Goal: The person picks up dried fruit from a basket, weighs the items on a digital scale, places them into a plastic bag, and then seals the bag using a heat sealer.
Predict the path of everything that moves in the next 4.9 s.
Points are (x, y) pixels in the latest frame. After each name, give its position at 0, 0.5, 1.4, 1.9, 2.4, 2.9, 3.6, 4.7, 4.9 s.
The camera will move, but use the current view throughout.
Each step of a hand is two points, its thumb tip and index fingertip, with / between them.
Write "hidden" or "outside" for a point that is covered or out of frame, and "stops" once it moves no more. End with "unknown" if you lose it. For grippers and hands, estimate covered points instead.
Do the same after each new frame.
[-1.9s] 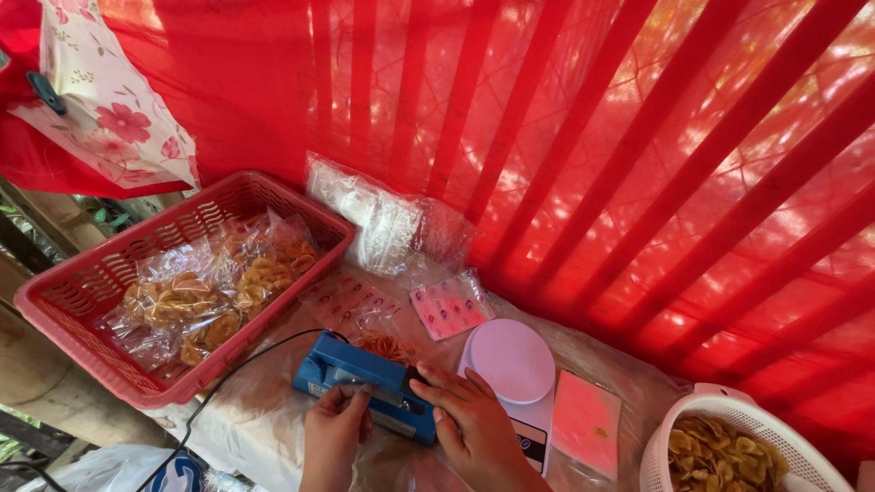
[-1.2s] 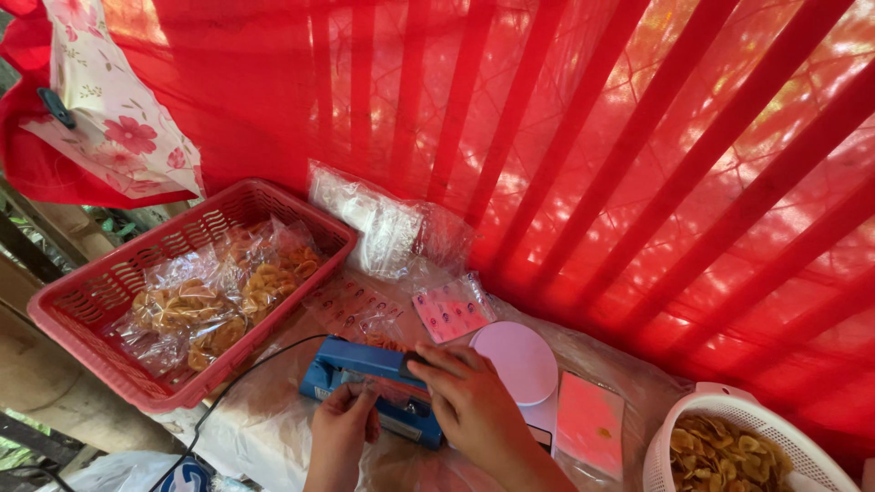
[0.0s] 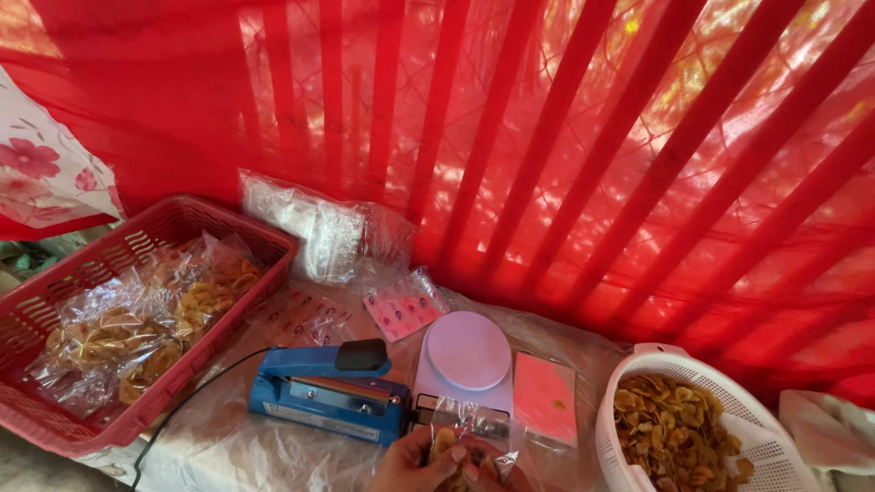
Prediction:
clear bag of dried fruit: (468, 446) (454, 446) (193, 223) stops
clear plastic bag: hidden hidden hidden hidden hidden hidden (560, 475) (509, 446) (512, 441)
left hand: (460, 451)/(464, 439) (451, 447)/(457, 442) (237, 288)/(202, 258) (185, 307)/(164, 269) (445, 435)/(435, 378) (499, 475)/(503, 437) (512, 445)/(527, 449) (492, 448)/(480, 434) (497, 450)/(503, 437)
right hand: (470, 455)/(464, 425) (461, 453)/(455, 428) (486, 444)/(477, 419) (631, 472)/(617, 448) (550, 475)/(546, 442) (534, 479)/(534, 463) (615, 448)/(606, 435) (537, 469)/(525, 452) (536, 462)/(528, 423)

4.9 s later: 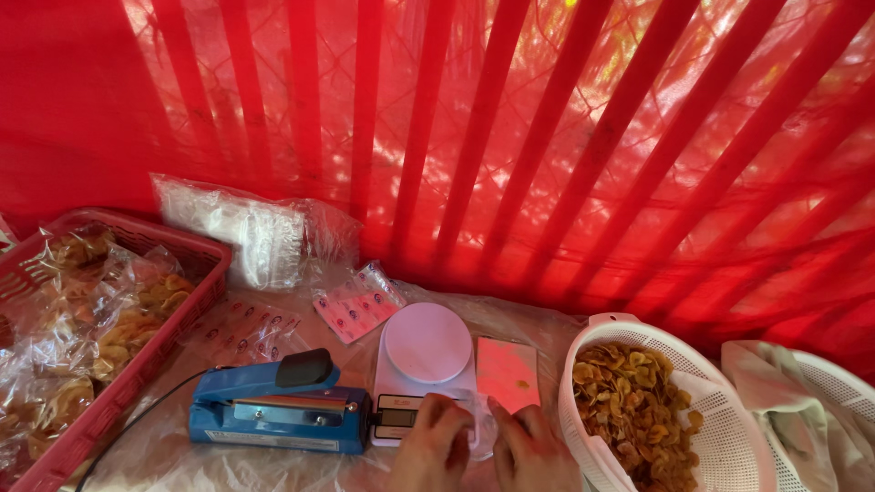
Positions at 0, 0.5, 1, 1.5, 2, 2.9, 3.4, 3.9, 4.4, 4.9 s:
clear plastic bag: (479, 424) (468, 398) (465, 399) (477, 397) (477, 399) (469, 401) (468, 401) (483, 401) (521, 408) (513, 410)
handful of dried fruit chips: hidden hidden hidden hidden hidden hidden hidden (678, 430) (544, 364) (528, 385)
left hand: (464, 435)/(469, 421) (456, 403)/(464, 387) (450, 406)/(457, 389) (462, 406)/(472, 384) (461, 405)/(472, 383) (454, 403)/(464, 387) (454, 405)/(462, 390) (466, 406)/(477, 386) (515, 406)/(519, 376) (512, 405)/(512, 369)
right hand: (504, 439)/(493, 403) (627, 472)/(649, 408) (662, 463)/(674, 427) (686, 430)/(688, 425) (631, 470)/(649, 412) (666, 478)/(655, 444) (651, 482)/(653, 428) (669, 422)/(668, 409) (544, 380)/(537, 363) (522, 392)/(516, 377)

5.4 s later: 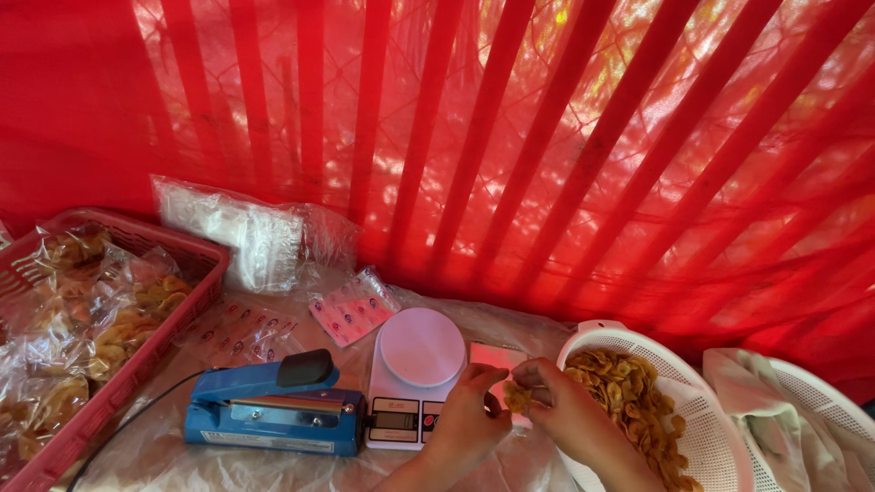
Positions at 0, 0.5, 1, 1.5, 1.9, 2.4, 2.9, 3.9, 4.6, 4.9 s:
clear plastic bag: (513, 403) (499, 395) (499, 392) (496, 391) (495, 393) (494, 396) (497, 397) (499, 400) (500, 404) (506, 407)
handful of dried fruit chips: (515, 396) (498, 392) (496, 388) (492, 387) (491, 390) (490, 394) (492, 394) (495, 399) hidden hidden
handful of dried fruit chips: hidden hidden hidden hidden hidden hidden hidden (625, 419) (516, 380) (517, 381)
left hand: (506, 416)/(510, 374) (489, 406)/(498, 366) (490, 401)/(496, 362) (486, 401)/(492, 362) (485, 402)/(491, 365) (486, 405)/(494, 367) (488, 405)/(497, 372) (488, 409)/(497, 377) (500, 407)/(508, 372) (507, 409)/(511, 372)
right hand: (520, 402)/(515, 379) (598, 372)/(597, 362) (614, 453)/(628, 420) (644, 432)/(638, 417) (599, 430)/(615, 393) (634, 408)/(628, 399) (614, 405)/(622, 399) (630, 423)/(631, 412) (513, 397)/(520, 377) (511, 394)/(512, 383)

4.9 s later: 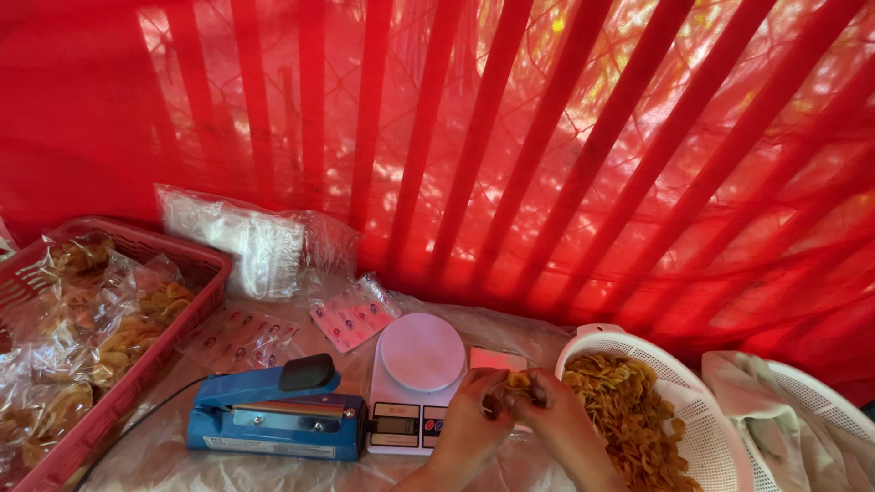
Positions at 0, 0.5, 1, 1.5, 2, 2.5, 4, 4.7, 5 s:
clear plastic bag: (506, 409) (512, 401) (476, 374) (486, 382) (485, 382) (492, 387) (502, 395) stops
left hand: (507, 411)/(511, 374) (504, 413)/(509, 375) (473, 386)/(482, 348) (480, 395)/(489, 358) (482, 394)/(489, 357) (486, 397)/(493, 361) (492, 405)/(502, 371) stops
right hand: (511, 396)/(512, 385) (519, 387)/(514, 364) (628, 446)/(634, 440) (631, 463)/(638, 423) (614, 480)/(644, 418) (614, 399)/(624, 376) (615, 395)/(588, 361) (610, 459)/(616, 418) (648, 427)/(637, 412)

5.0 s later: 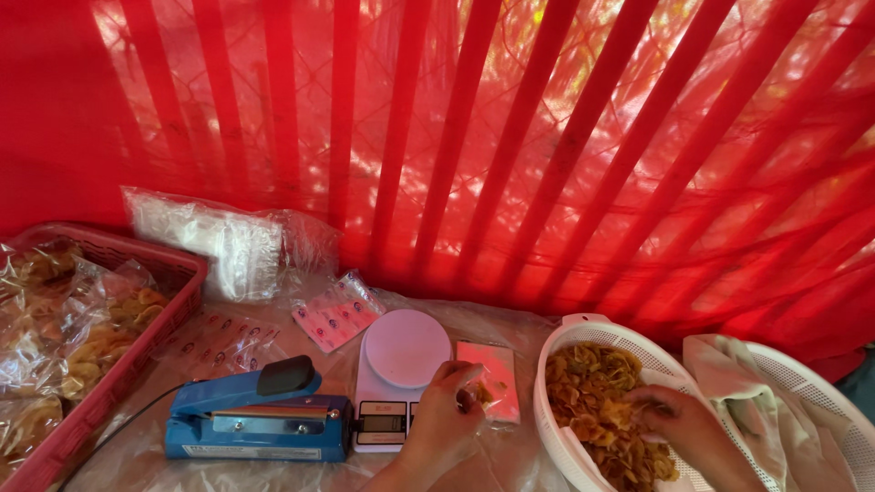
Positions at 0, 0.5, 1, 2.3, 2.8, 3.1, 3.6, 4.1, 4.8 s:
clear plastic bag: (483, 392) (480, 392) (484, 393) (492, 399) (497, 409) (489, 410) (487, 407) (503, 401) (486, 390)
handful of dried fruit chips: hidden hidden (630, 416) (634, 420) (506, 388) (489, 392) hidden hidden hidden
left hand: (473, 405)/(482, 369) (470, 404)/(479, 369) (475, 406)/(483, 370) (478, 412)/(488, 376) (492, 408)/(495, 374) (479, 400)/(482, 366) (487, 412)/(495, 377) (487, 404)/(494, 367) (493, 394)/(491, 367)
right hand: (634, 415)/(623, 401) (598, 438)/(597, 415) (633, 405)/(623, 400) (633, 420)/(630, 415) (503, 391)/(500, 377) (498, 411)/(486, 382) (492, 407)/(493, 391) (527, 398)/(521, 385) (640, 438)/(630, 417)

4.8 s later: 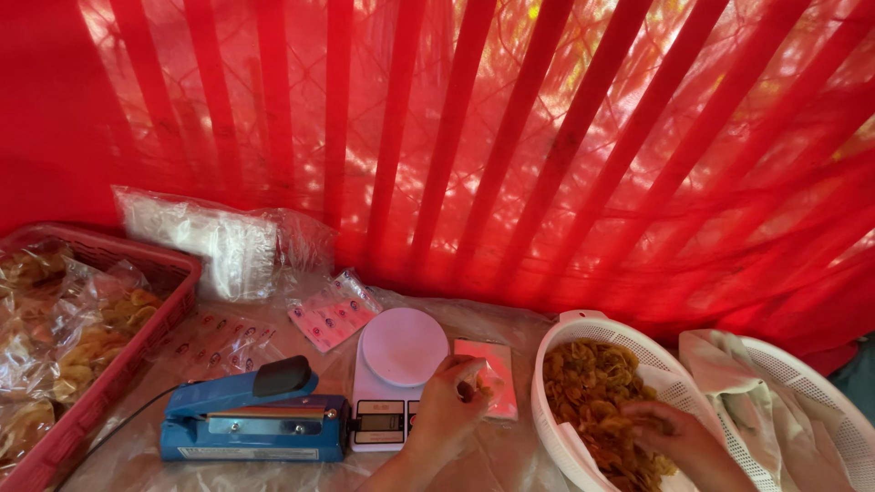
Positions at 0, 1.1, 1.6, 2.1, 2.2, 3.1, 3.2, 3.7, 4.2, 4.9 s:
clear plastic bag: (483, 390) (498, 401) (505, 408) (502, 404) (503, 403) (499, 399) (494, 385) (441, 331) (412, 348) (411, 344)
handful of dried fruit chips: hidden (608, 405) (527, 393) (508, 388) (508, 388) hidden hidden hidden hidden hidden
left hand: (490, 394)/(488, 366) (495, 408)/(493, 374) (507, 409)/(501, 377) (495, 408)/(503, 372) (495, 407)/(500, 370) (481, 385)/(487, 360) (477, 377)/(484, 361) (420, 344)/(426, 323) (391, 383)/(404, 361) (399, 393)/(409, 366)
right hand: (636, 435)/(626, 415) (613, 410)/(616, 400) (537, 407)/(538, 389) (506, 394)/(500, 377) (514, 393)/(503, 370) (519, 398)/(506, 383) (518, 401)/(502, 389) (480, 343)/(469, 333) (472, 355)/(475, 345) (427, 374)/(427, 358)

